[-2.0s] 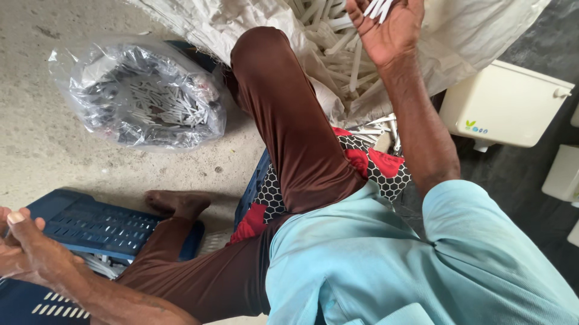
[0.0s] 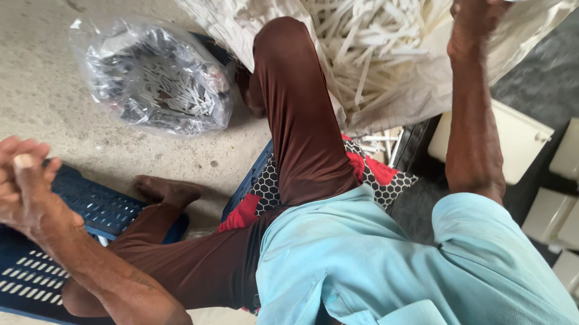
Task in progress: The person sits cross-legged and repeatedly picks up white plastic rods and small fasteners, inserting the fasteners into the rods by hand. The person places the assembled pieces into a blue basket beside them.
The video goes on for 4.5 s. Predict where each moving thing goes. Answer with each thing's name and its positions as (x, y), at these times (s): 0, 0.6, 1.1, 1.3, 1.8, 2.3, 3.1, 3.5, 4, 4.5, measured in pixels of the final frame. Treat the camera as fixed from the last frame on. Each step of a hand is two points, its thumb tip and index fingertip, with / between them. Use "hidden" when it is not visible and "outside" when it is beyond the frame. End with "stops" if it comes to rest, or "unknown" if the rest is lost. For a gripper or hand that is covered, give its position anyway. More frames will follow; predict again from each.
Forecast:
bunch of white plastic rods: hidden (147, 158) (92, 167) (125, 157) (135, 142) (116, 149) (107, 150) (111, 156) (116, 152) (126, 144)
handful of small white fasteners: hidden hidden (188, 99) (174, 88) (163, 91) (166, 86) (177, 92) (191, 62) (182, 84) hidden
left hand: (24, 156)/(17, 143) (122, 166)/(134, 108) (87, 154)/(69, 138) (128, 151)/(109, 132) (137, 143)/(132, 129) (117, 146)/(114, 134) (109, 146)/(113, 138) (112, 148)/(117, 143) (116, 147)/(116, 140) (130, 148)/(124, 139)
right hand: outside (211, 189)/(191, 192) (176, 114)/(172, 115) (163, 71)/(158, 82) (152, 88)/(148, 85) (151, 69)/(156, 79) (152, 72)/(157, 85) (174, 39)/(187, 60) (152, 76)/(155, 77) (146, 68)/(157, 67)

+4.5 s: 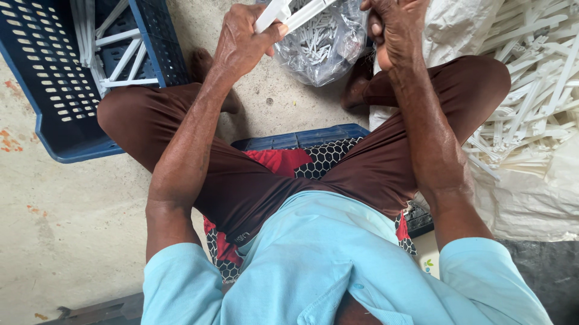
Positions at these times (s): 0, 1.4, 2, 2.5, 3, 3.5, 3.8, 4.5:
bunch of white plastic rods: (280, 22) (288, 34) (286, 37) (285, 39) (285, 39) (285, 40) (286, 37) (288, 35)
left hand: (281, 28)/(281, 17) (288, 39)/(286, 29) (285, 42)/(284, 38) (286, 43)/(285, 38) (285, 43)/(282, 38) (288, 43)/(282, 34) (285, 44)/(279, 32) (291, 44)/(280, 29)
right hand: outside (355, 19)/(362, 5) (350, 16)/(353, 34) (350, 17)/(349, 37) (352, 21)/(353, 40) (353, 21)/(354, 40) (356, 24)/(354, 38) (362, 16)/(362, 34)

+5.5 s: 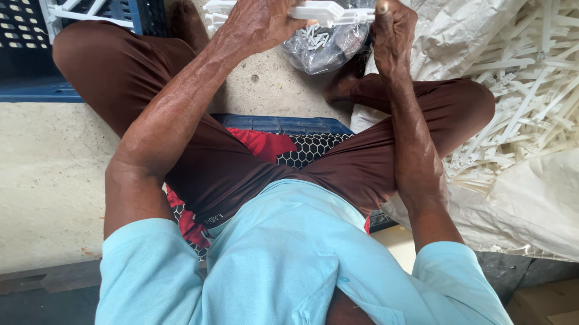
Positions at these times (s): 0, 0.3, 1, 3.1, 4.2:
handful of small white fasteners: hidden hidden hidden (365, 16) (380, 4)
left hand: (309, 25)/(299, 9) (307, 23)/(295, 9) (305, 26)/(297, 15) outside outside/(306, 7)
right hand: (385, 9)/(381, 27) (380, 14)/(379, 32) (381, 5)/(380, 31) (359, 9)/outside (371, 3)/(373, 2)

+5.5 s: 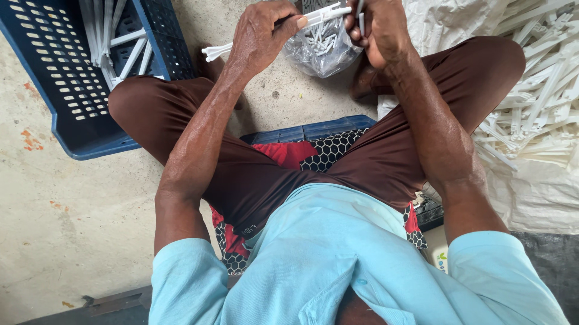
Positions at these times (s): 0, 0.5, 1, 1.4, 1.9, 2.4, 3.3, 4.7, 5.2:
handful of small white fasteners: (361, 18) (368, 3) hidden hidden hidden hidden hidden hidden hidden
right hand: outside/(354, 8) (346, 7)/(351, 10) (347, 8)/(350, 9) (344, 12)/(348, 4) (346, 13)/(350, 8) (349, 5)/(350, 23) (354, 6)/(355, 25) (351, 9)/(349, 19) (351, 10)/(347, 23)

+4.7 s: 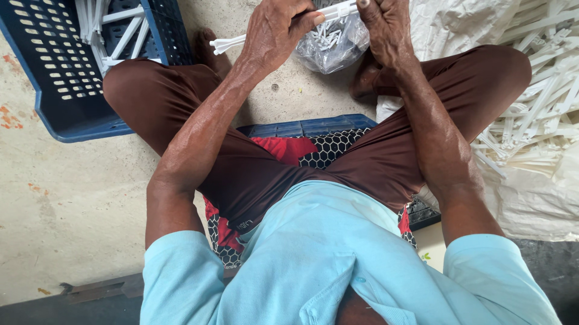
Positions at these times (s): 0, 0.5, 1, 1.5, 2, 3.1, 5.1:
left hand: (324, 22)/(311, 22) (325, 23)/(310, 22) (324, 21)/(308, 21) (324, 23)/(309, 20) (324, 25)/(310, 18) (322, 23)/(307, 11) outside
right hand: (364, 6)/(359, 15) (363, 6)/(357, 19) (364, 2)/(364, 21) (364, 4)/(361, 25) (367, 1)/(366, 23) (362, 1)/(361, 24) (374, 32)/(375, 37)

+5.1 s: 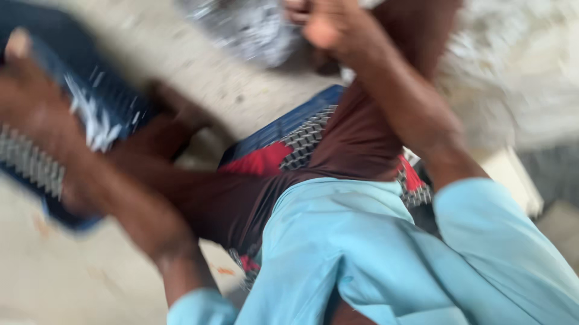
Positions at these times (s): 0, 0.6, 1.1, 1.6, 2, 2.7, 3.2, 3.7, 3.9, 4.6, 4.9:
bunch of white plastic rods: hidden hidden hidden hidden outside outside outside (190, 0) (184, 2) (185, 12) (189, 14)
left hand: (38, 56)/(50, 63) (53, 38)/(61, 42) (50, 15)/(51, 10) outside (276, 62)/outside (210, 24)/(200, 6) (229, 32)/(213, 21) (197, 29)/(181, 12) (188, 26)/(175, 12) (184, 22)/(182, 18) (187, 22)/(186, 19)
right hand: (292, 7)/(297, 12) (479, 30)/(481, 40) unknown

